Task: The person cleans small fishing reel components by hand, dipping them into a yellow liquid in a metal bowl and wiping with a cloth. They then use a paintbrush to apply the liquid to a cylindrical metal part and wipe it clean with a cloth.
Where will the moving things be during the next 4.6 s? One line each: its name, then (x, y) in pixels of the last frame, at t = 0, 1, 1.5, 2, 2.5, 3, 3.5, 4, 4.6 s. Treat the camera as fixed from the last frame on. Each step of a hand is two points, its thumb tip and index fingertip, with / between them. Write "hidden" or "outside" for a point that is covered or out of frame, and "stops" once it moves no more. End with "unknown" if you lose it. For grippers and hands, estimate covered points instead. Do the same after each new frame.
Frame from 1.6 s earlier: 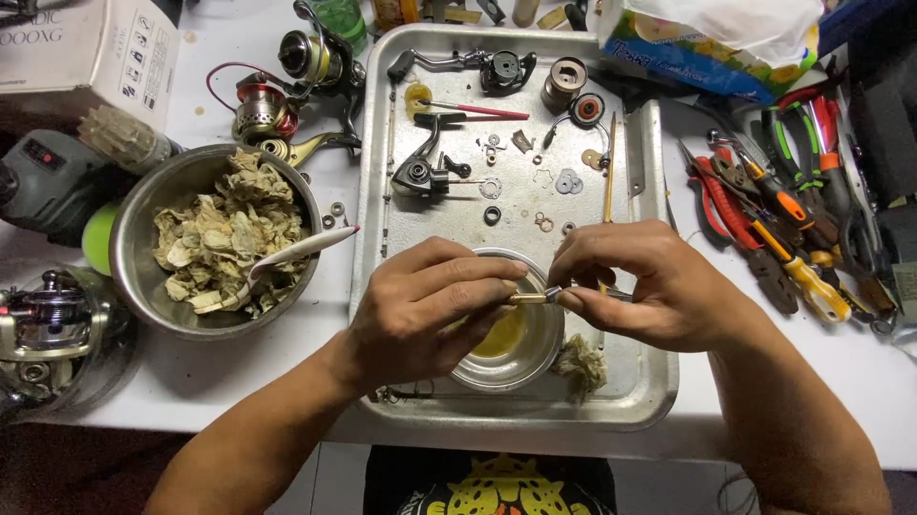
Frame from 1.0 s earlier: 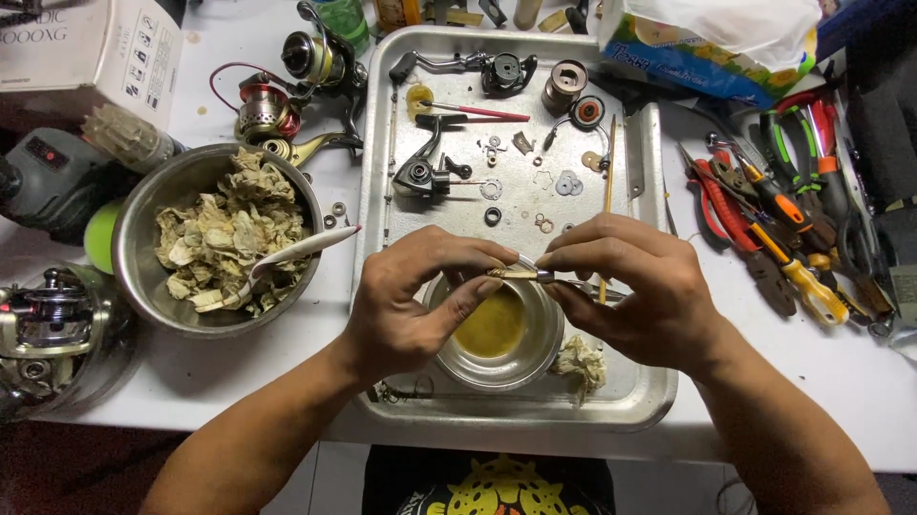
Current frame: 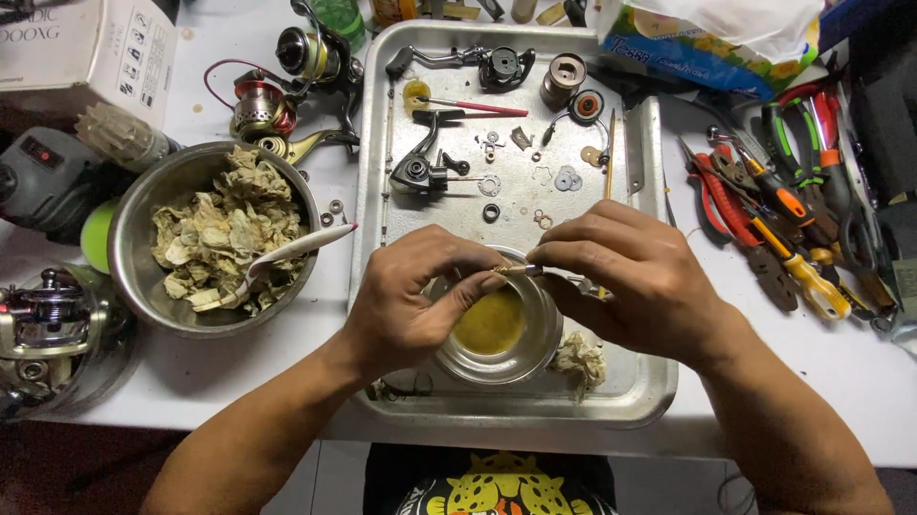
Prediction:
left hand: (498, 285)/(500, 269) (496, 283)/(498, 268) (499, 288)/(501, 269) (503, 291)/(507, 265) (505, 289)/(503, 276) (499, 289)/(502, 299) (505, 284)/(509, 280) stops
right hand: (538, 284)/(533, 256) (529, 281)/(529, 253) (522, 281)/(523, 258) (519, 285)/(525, 264) (516, 286)/(518, 267) (522, 301)/(515, 276) (525, 283)/(514, 280) (520, 266)/(530, 290) (520, 261)/(538, 299)

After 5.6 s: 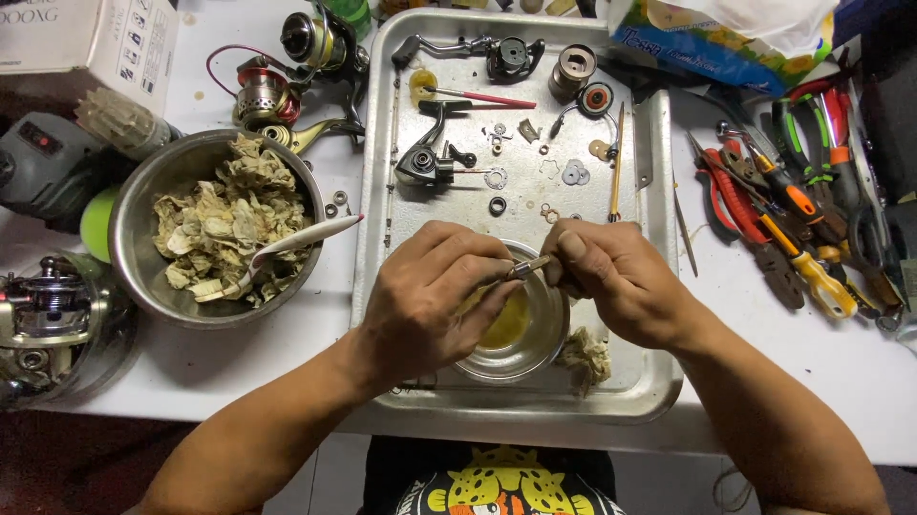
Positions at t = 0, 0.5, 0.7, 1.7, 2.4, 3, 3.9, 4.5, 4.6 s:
brass pinion gear shaft: (527, 266) (515, 279) (515, 282) (518, 288) (531, 286) (526, 285) stops
small silver metal sleeve: (521, 269) (525, 274) (527, 278) (525, 287) stops
left hand: (514, 279)/(511, 276) (514, 283)/(512, 271) (519, 288)/(517, 270) (522, 296)/(517, 287) (522, 289)/(530, 284) (522, 289)/(523, 283) (521, 296)/(519, 276) (517, 297)/(523, 290) (512, 283)/(519, 289)
right hand: (563, 231)/(551, 289) (548, 264)/(538, 278) (549, 267)/(538, 277) (536, 289)/(531, 277) (539, 290)/(534, 282) (538, 288)/(527, 278) (537, 289)/(528, 281) (532, 292)/(524, 287) (528, 292)/(520, 288)

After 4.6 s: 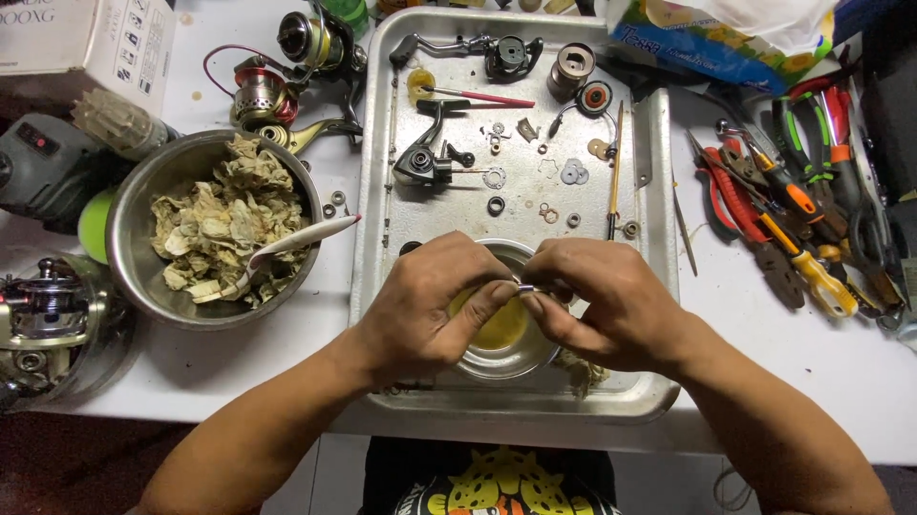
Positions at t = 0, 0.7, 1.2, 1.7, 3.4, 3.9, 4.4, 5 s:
brass pinion gear shaft: (517, 288) (516, 280) hidden hidden hidden (527, 272) (534, 269) (534, 269)
left hand: (510, 284)/(517, 290) (514, 286)/(512, 294) (527, 290)/(517, 277) (513, 279)/(517, 286) (528, 301)/(512, 286) unknown
right hand: (526, 293)/(518, 289) (532, 273)/(530, 284) (524, 267)/(535, 299) (525, 266)/(523, 293) (524, 269)/(539, 316) (541, 253)/(552, 299) (549, 250)/(556, 297) (549, 243)/(558, 292)

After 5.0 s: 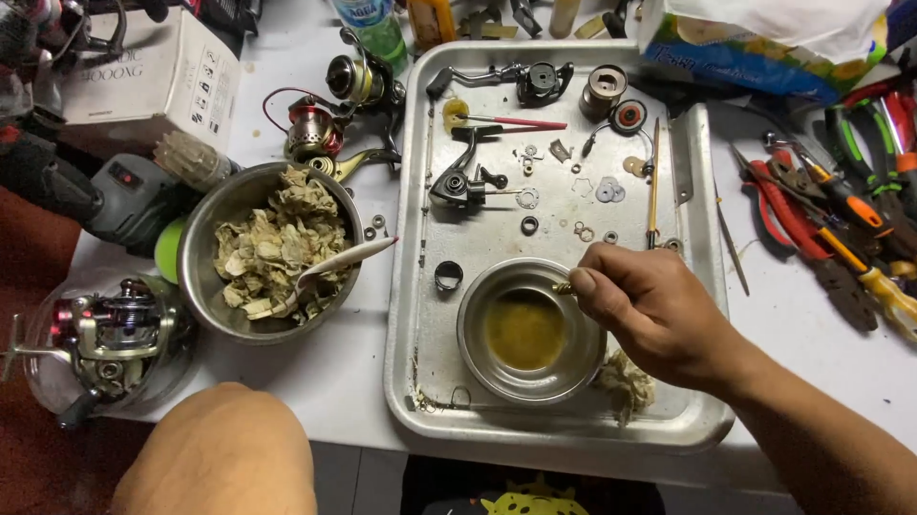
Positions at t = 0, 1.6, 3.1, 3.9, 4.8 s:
brass pinion gear shaft: (563, 288) (548, 287) hidden hidden (542, 284)
left hand: (292, 242)/(194, 220) (451, 349)/(377, 347) (548, 296)/(551, 290) stops
right hand: (577, 262)/(589, 311) (560, 282)/(578, 311) (557, 272)/(557, 300) (554, 277)/(549, 295) (555, 274)/(556, 307)

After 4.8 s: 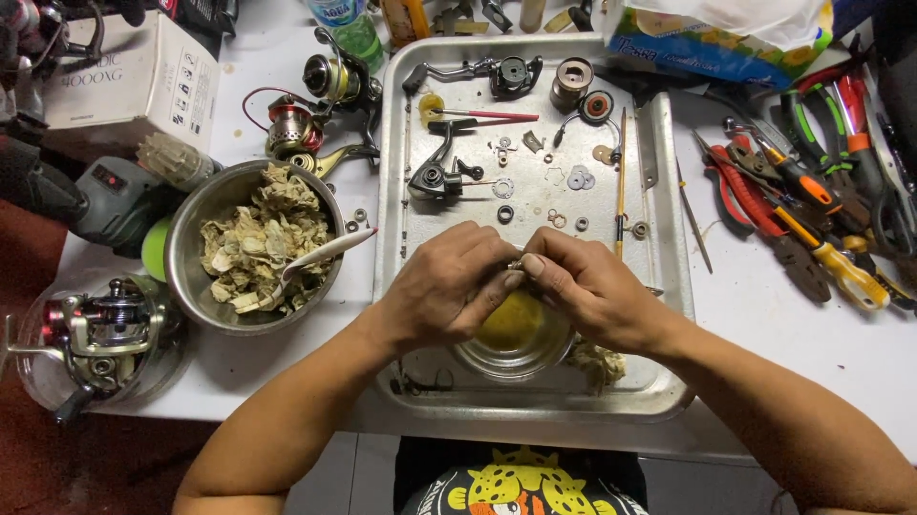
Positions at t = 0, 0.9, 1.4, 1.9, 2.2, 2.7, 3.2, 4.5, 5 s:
brass pinion gear shaft: (516, 265) (508, 244) (487, 216) (479, 201) (489, 208) (527, 181) (523, 192) hidden (524, 189)
small silver metal sleeve: hidden (556, 235) (578, 183) hidden hidden hidden hidden (566, 201) (566, 201)
left hand: (515, 275)/(525, 267) (500, 257)/(502, 249) (470, 216)/(474, 238) (462, 207)/(474, 225) (475, 216)/(486, 221) (464, 204)/(476, 211) (466, 208)/(473, 217) (384, 196)/(360, 162) (387, 199)/(374, 177)
right hand: (527, 255)/(530, 287) (562, 232)/(551, 244) (583, 189)/(582, 172) (575, 197)/(583, 183) (508, 227)/(500, 203) (548, 176)/(546, 171) (547, 191)/(541, 178) (442, 266)/(447, 241) (428, 258)/(433, 235)

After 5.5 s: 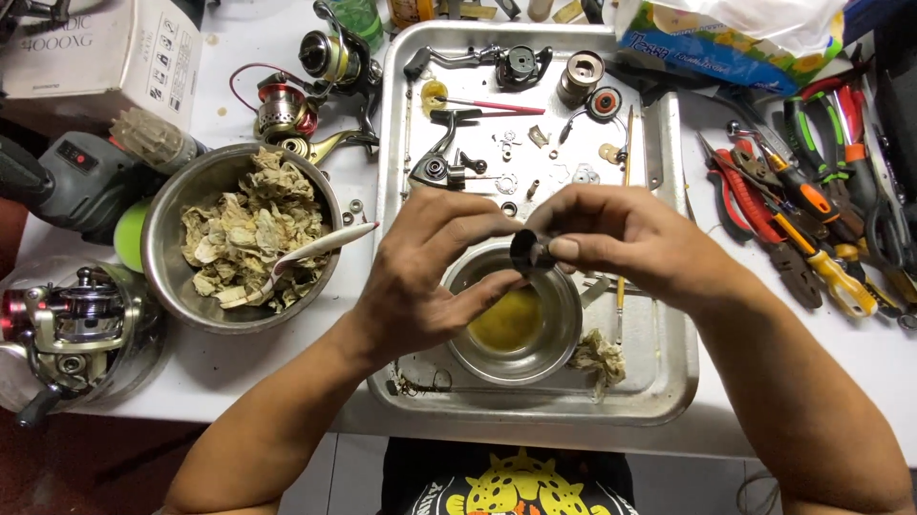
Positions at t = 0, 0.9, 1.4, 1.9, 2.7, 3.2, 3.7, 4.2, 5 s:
dark cylindrical metal ring: (529, 250) (520, 310) (507, 311) stops
long yellow-handled paintbrush: (626, 177) (626, 177) (633, 212) (706, 214) (649, 319) (591, 348) (553, 369) (573, 358) (560, 377)
left hand: (518, 274)/(513, 224) (513, 334)/(510, 297) (506, 340)/(498, 304) (503, 331)/(496, 307) (503, 327)/(492, 304) (507, 326)/(486, 303) (497, 310)/(485, 305) (503, 331)/(489, 301) (509, 326)/(488, 296)
right hand: (557, 253)/(528, 238) (616, 233)/(665, 237) (624, 234)/(654, 245) (670, 265)/(680, 248) (564, 329)/(553, 314) (554, 350)/(543, 329) (546, 366)/(534, 346) (557, 348)/(544, 330) (542, 361)/(537, 343)

